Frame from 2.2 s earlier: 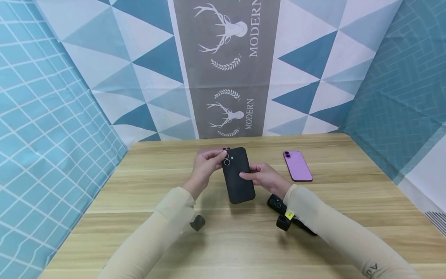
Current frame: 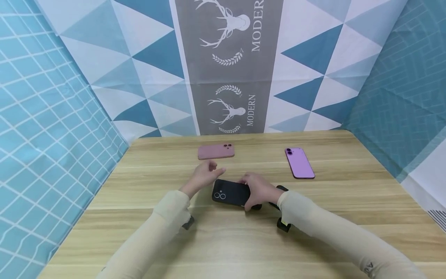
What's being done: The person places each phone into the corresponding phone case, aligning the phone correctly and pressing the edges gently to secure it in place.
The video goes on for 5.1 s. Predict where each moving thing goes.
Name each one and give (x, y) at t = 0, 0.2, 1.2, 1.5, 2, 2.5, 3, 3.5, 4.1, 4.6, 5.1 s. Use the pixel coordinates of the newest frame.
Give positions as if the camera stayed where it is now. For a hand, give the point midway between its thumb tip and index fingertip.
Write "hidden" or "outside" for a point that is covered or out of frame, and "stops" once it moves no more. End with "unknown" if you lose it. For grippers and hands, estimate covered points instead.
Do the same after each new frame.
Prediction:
black phone in dark gray case: (236, 194) (237, 197) (240, 204) stops
pink phone case: (216, 151) (216, 151) (216, 151) (216, 151) (216, 151) (216, 151) (216, 151) (226, 152) stops
left hand: (216, 168) (216, 167) (219, 163) (218, 164) (212, 165) (217, 162) (215, 156) (214, 155) (212, 157) (211, 157) (210, 154)
right hand: (236, 198) (238, 200) (246, 182) (264, 168) (283, 160) (293, 164) stops

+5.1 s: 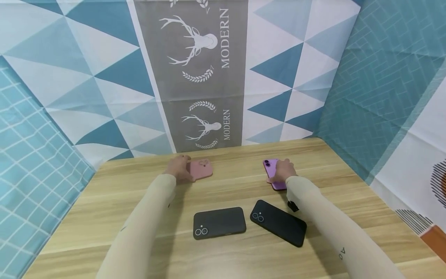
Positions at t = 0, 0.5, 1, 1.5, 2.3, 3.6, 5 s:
pink phone case: (198, 170) (194, 175) (189, 177) (181, 179) (186, 178) (211, 177) (227, 180)
purple phone: (275, 174) (275, 174) (273, 173) (273, 169) (261, 167) (236, 170) (236, 159)
left hand: (187, 170) (183, 177) (178, 179) (170, 179) (176, 179) (202, 174) (216, 177)
right hand: (270, 174) (270, 174) (270, 174) (272, 170) (258, 162) (242, 157) (239, 153)

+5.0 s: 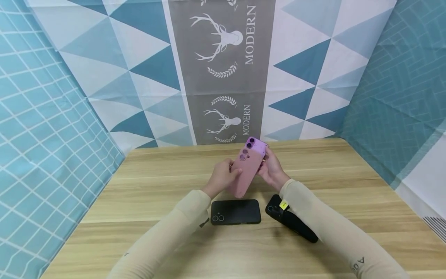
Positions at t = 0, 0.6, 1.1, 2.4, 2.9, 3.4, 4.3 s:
pink phone case: (245, 172) (246, 171) (241, 166) (243, 162) (242, 158) (233, 155) (229, 156)
left hand: (235, 169) (235, 166) (231, 161) (232, 172) (232, 167) (225, 165) (221, 166)
right hand: (258, 147) (258, 146) (247, 149) (243, 154) (240, 162) (235, 172) (232, 174)

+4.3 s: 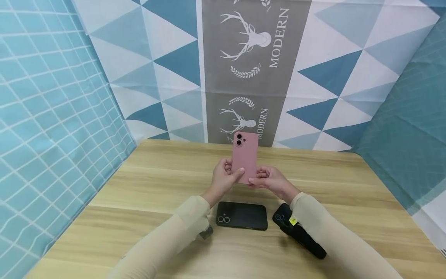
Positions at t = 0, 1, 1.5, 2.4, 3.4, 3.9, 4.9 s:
pink phone case: (245, 158) (245, 164) (246, 165) (249, 168) (250, 177) (250, 173) (252, 165)
left hand: (236, 167) (232, 174) (234, 176) (239, 179) (239, 154) (239, 158) (235, 181)
right hand: (246, 177) (253, 144) (255, 145) (255, 146) (251, 152) (255, 149) (259, 144)

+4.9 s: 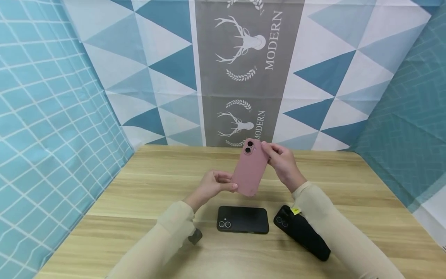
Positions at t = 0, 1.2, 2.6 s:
left hand: (234, 184) (236, 170) (236, 175)
right hand: (257, 146) (245, 181) (263, 193)

